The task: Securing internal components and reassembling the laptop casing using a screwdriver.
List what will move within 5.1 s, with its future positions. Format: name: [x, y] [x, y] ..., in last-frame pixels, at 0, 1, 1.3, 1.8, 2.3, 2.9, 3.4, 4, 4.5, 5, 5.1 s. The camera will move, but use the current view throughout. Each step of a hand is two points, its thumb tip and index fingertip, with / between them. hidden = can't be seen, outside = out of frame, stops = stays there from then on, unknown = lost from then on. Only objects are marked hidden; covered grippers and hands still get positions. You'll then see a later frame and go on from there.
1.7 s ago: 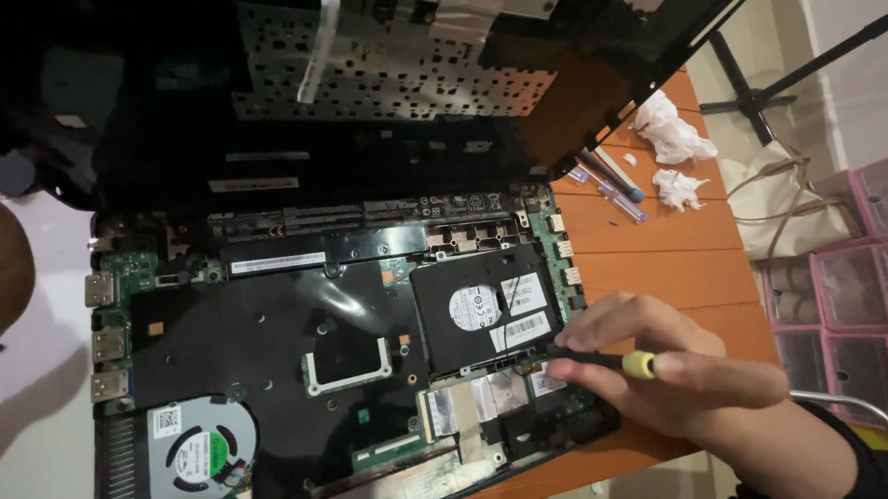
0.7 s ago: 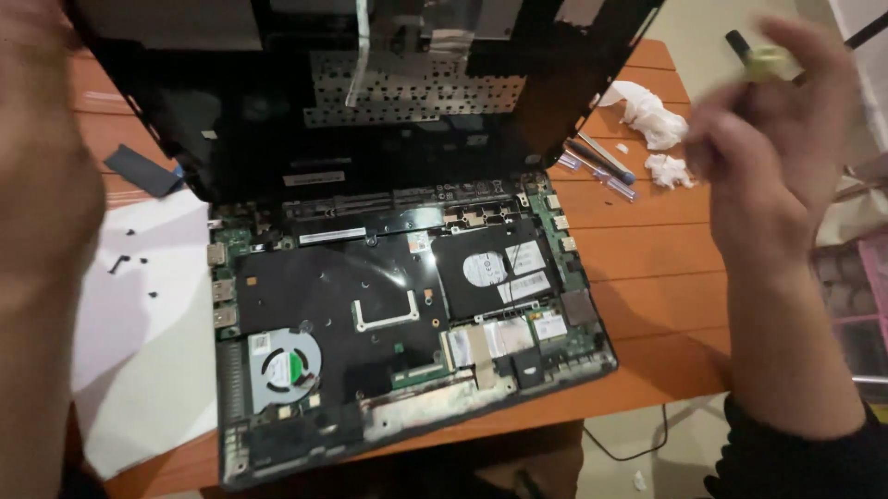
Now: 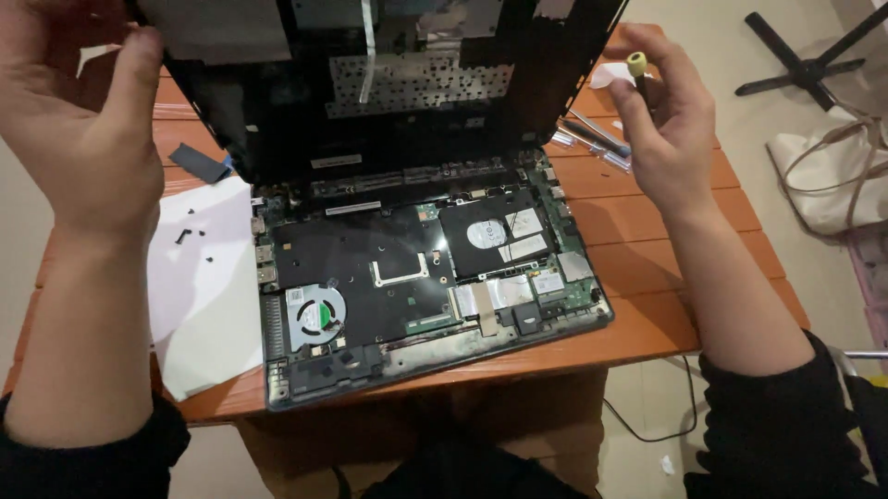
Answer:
black screwdriver with yellow cap: [640, 80] [711, 90] [717, 195] [647, 312] [622, 323] [629, 317] [668, 424] [509, 433] [476, 403] [593, 419] [614, 435]
black laptop keyboard panel: [395, 62] [415, 121] [412, 198] [425, 266] [422, 265] [421, 258] [411, 256] [410, 260] [408, 262] stops
left hand: [146, 31]/[112, 3] [173, 155]/[144, 120] [198, 247]/[192, 232] [228, 348]/[244, 339] [237, 360]/[259, 348] [360, 377]/[369, 354] [358, 369]/[362, 353] [360, 372]/[362, 359] [358, 375]/[362, 360] [361, 386]/[361, 368] [359, 388]/[360, 371]
right hand: [618, 79]/[625, 32] [679, 88]/[692, 67] [677, 164]/[674, 162] [655, 285]/[622, 273] [630, 302]/[604, 285] [625, 295]/[608, 276] [660, 433]/[649, 392] [527, 476]/[518, 456] [498, 429]/[483, 413] [625, 474]/[624, 444] [615, 449]/[607, 424]

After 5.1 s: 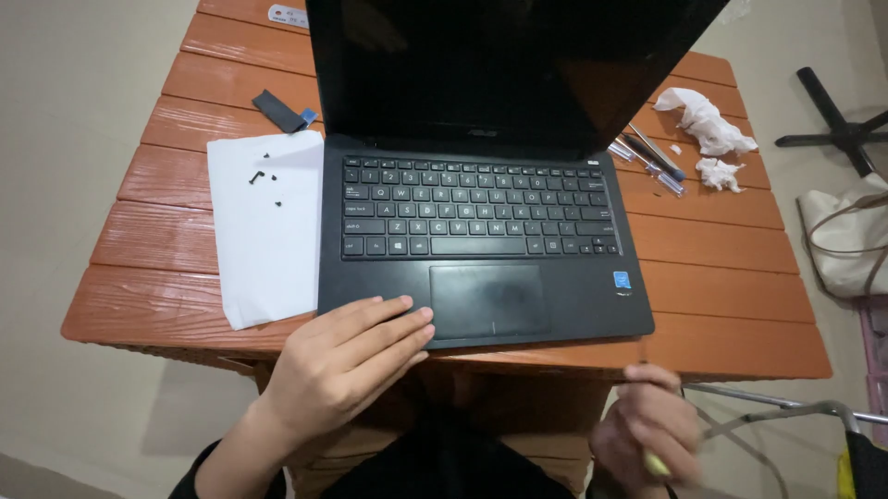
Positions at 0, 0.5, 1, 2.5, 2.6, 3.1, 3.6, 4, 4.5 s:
black screwdriver with yellow cap: [651, 437] [560, 384] [560, 381] [621, 209] [626, 209] [654, 201] [636, 217] [645, 214] [667, 217]
left hand: [422, 347]/[428, 330] [423, 349]/[429, 326] [434, 363]/[433, 322] [470, 270]/[435, 152] [468, 264]/[435, 150] [463, 265]/[444, 157] [566, 244]/[566, 147] [570, 248]/[574, 152] [603, 326]/[622, 238]
right hand: [651, 449]/[644, 425] [561, 346]/[532, 336] [551, 346]/[535, 329] [596, 193]/[568, 173] [602, 187]/[575, 167] [633, 186]/[615, 154] [644, 210]/[606, 173] [648, 207]/[609, 172] [630, 267]/[606, 171]

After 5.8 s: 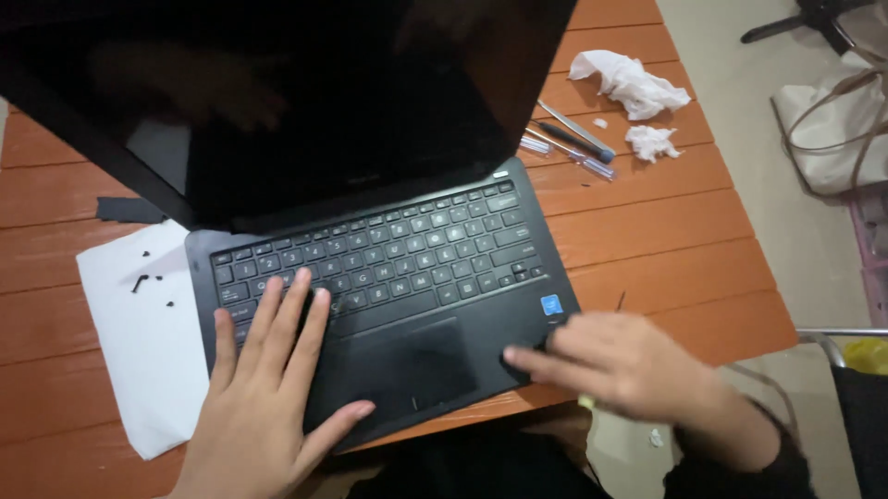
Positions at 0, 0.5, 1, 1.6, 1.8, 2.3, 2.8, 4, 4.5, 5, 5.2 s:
black screwdriver with yellow cap: [599, 367] [603, 370] [596, 384] [597, 377] [608, 362] [614, 370] [619, 346] outside [558, 104] [572, 315] [564, 349]
black ASUS laptop: [375, 256] [375, 256] [375, 256] [375, 256] [375, 256] [370, 246] [356, 217] [371, 238] [363, 248] [366, 264] [374, 268]
black laptop keyboard panel: [384, 305] [384, 305] [384, 305] [384, 305] [384, 305] [377, 290] [364, 264] [377, 292] [380, 294] [383, 306] [389, 322]
left hand: [373, 404]/[328, 291] [380, 411]/[326, 294] [362, 395]/[307, 285] [263, 337]/[210, 244] [185, 311]/[202, 251] [170, 325]/[203, 266] [158, 317]/[207, 283] [190, 365]/[247, 298] [227, 359]/[240, 304] [228, 360]/[243, 302] [227, 358]/[240, 309]
right hand: [554, 343]/[517, 343] [569, 374]/[529, 355] [535, 382]/[516, 359] [554, 372]/[525, 356] [555, 366]/[528, 354] [547, 359]/[527, 348] [561, 323]/[536, 314] outside [538, 59]/[457, 29] [557, 220]/[490, 215] [590, 259]/[489, 242]

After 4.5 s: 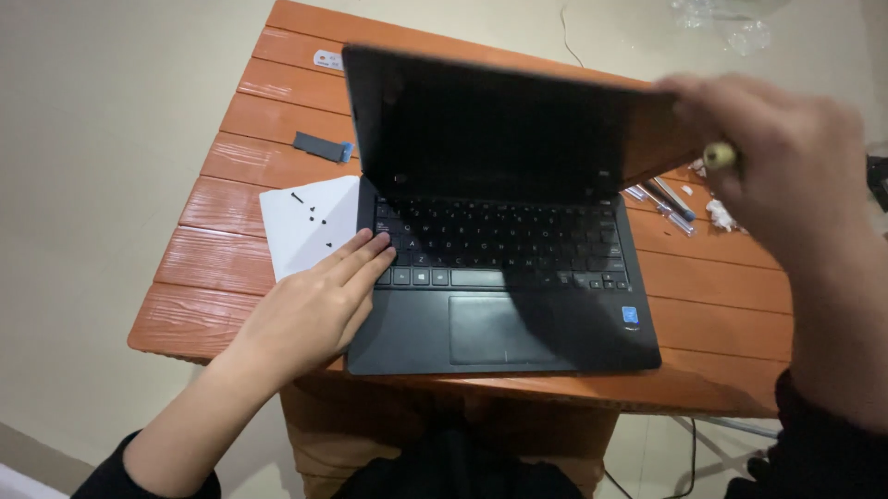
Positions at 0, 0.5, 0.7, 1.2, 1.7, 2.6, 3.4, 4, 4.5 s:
black screwdriver with yellow cap: [720, 157] [701, 310] [690, 335] [652, 396] [626, 415] [625, 410] [616, 357] [609, 309] [702, 321]
black ASUS laptop: [499, 236] [503, 247] [509, 252] [518, 262] [510, 270] [506, 276] [510, 270] [531, 232] [573, 237]
black laptop keyboard panel: [499, 277] [500, 287] [499, 302] [498, 352] hidden hidden hidden hidden hidden
left hand: [365, 292]/[389, 251] [366, 292]/[392, 250] [366, 291]/[385, 256] [352, 315]/[375, 267] [345, 296]/[319, 265] [424, 381]/[419, 304] [427, 373]/[436, 318] [430, 304]/[409, 186] [462, 305]/[476, 282]
right hand: [712, 123]/[661, 89] [704, 237]/[654, 220] [728, 269]/[646, 240] [665, 341]/[612, 310] [608, 369]/[587, 338] [585, 373]/[575, 354] [542, 364]/[530, 318] [585, 247]/[578, 242] [652, 280]/[662, 242]

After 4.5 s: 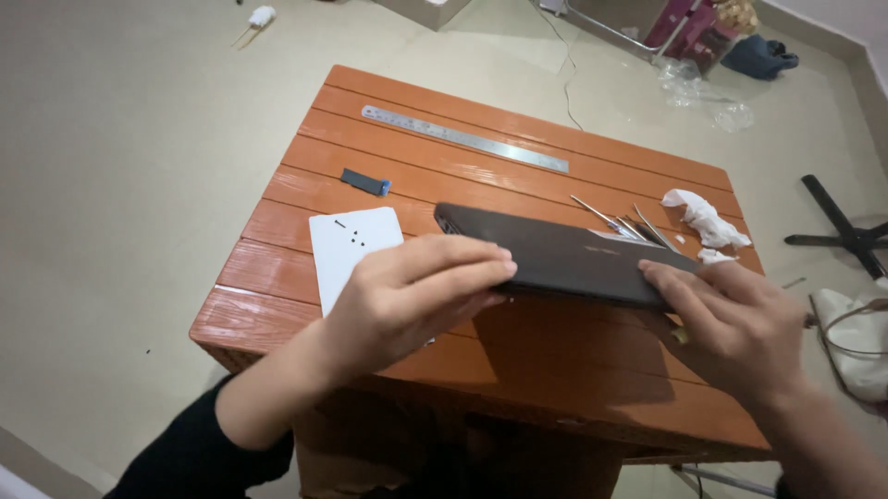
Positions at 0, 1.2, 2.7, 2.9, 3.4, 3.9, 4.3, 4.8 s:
black screwdriver with yellow cap: [684, 334] [701, 351] [785, 448] [754, 453] [716, 492] [714, 491] [736, 491] [767, 469]
black ASUS laptop: [576, 258] [621, 292] [588, 322] [572, 351] [556, 359] [558, 359] [563, 356] [566, 348]
left hand: [490, 294]/[504, 273] [539, 325]/[548, 294] [473, 399]/[493, 370] [464, 442]/[482, 429] [458, 449]/[471, 450] [514, 467]/[519, 454] [510, 462]/[523, 455] [530, 461]/[546, 443]
right hand: [641, 299]/[649, 267] [629, 327]/[629, 287] [740, 418]/[733, 379] [728, 448]/[694, 414] [643, 479]/[656, 437] [640, 457]/[644, 430] [651, 460]/[653, 426] [684, 442]/[682, 407]

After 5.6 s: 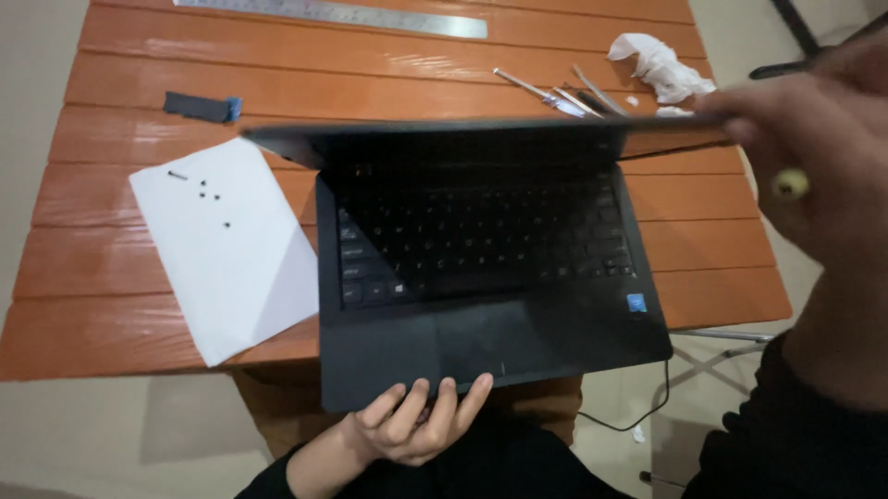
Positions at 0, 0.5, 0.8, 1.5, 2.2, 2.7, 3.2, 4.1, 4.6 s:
black screwdriver with yellow cap: [791, 184] [739, 193] [715, 196] [673, 203] [674, 212] stops
black ASUS laptop: [483, 236] [484, 232] [484, 231] [490, 235] [509, 219] [508, 222] [502, 222] [486, 226] [456, 231]
black laptop keyboard panel: [486, 280] [487, 281] [485, 281] [494, 283] [507, 263] [504, 265] [499, 264] [492, 269] [472, 273]
left hand: [466, 403]/[490, 379] [475, 402]/[491, 385] [476, 402]/[488, 387] [473, 402]/[490, 376] [476, 372]/[506, 342] [463, 356]/[493, 340] [537, 379]/[555, 346] [532, 376]/[536, 355] [307, 379]/[327, 356]

